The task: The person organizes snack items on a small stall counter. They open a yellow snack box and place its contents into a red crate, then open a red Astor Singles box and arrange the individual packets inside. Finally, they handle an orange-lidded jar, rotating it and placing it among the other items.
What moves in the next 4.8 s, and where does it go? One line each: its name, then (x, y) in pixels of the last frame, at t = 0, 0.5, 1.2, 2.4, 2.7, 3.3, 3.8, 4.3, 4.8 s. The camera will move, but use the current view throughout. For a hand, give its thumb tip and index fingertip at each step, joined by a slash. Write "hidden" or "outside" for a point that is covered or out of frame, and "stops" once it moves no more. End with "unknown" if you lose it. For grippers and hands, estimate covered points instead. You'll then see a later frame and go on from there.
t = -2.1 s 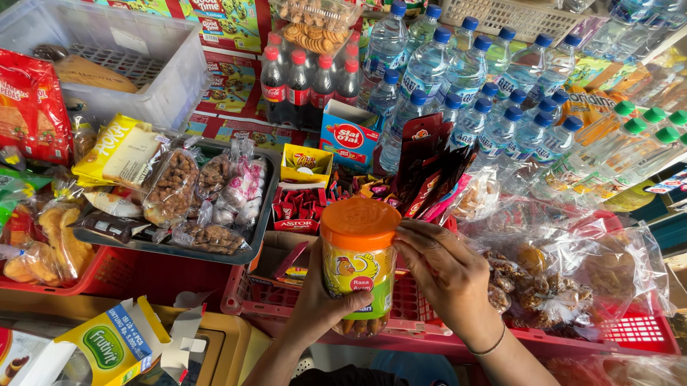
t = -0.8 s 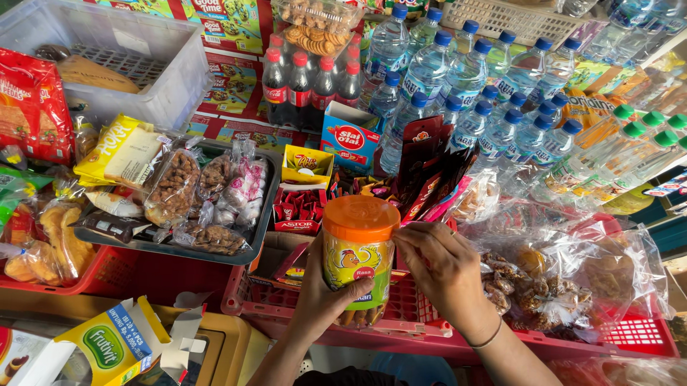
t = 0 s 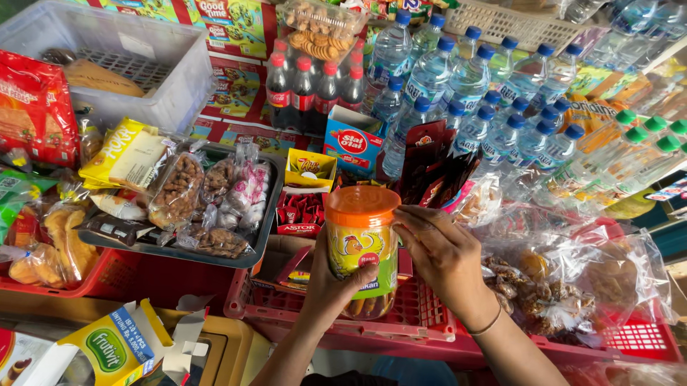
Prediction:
orange-lidded sausage jar: (363, 253) (364, 260) (374, 256) (379, 242) (388, 253) (386, 249) (386, 250) (405, 259) (436, 252)
left hand: (375, 267)/(348, 218) (369, 272)/(351, 221) (385, 268)/(361, 218) (394, 258)/(351, 208) (400, 263)/(374, 214) (398, 258)/(374, 212) (401, 262)/(358, 216) (405, 274)/(384, 220) (410, 266)/(398, 268)
right hand: (400, 232)/(402, 215) (397, 238)/(403, 231) (406, 244)/(409, 228) (409, 233)/(416, 225) (405, 246)/(411, 237) (425, 235)/(427, 222) (421, 235)/(427, 230) (427, 279)/(455, 204) (408, 277)/(483, 230)

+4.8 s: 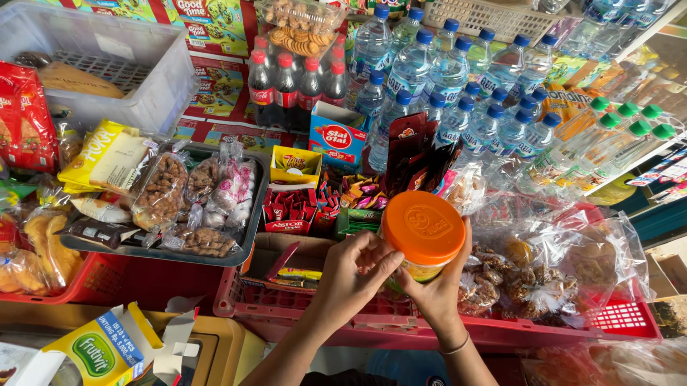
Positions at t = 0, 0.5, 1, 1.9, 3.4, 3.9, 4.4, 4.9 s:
orange-lidded sausage jar: (422, 242) (412, 244) (400, 272) (386, 273) (376, 270) (371, 267) stops
left hand: (397, 256)/(385, 259) (379, 251)/(382, 254) (392, 281)/(386, 263) (378, 267)/(376, 265) (395, 287)/(356, 231) (373, 290)/(354, 225) (378, 299)/(346, 226) (370, 288)/(347, 222)
right hand: (396, 268)/(467, 219) (389, 258)/(456, 227) (386, 276)/(438, 237) (369, 286)/(418, 244) (418, 268)/(413, 273) (422, 259)/(409, 265) (418, 264)/(408, 266) (421, 265)/(412, 266)

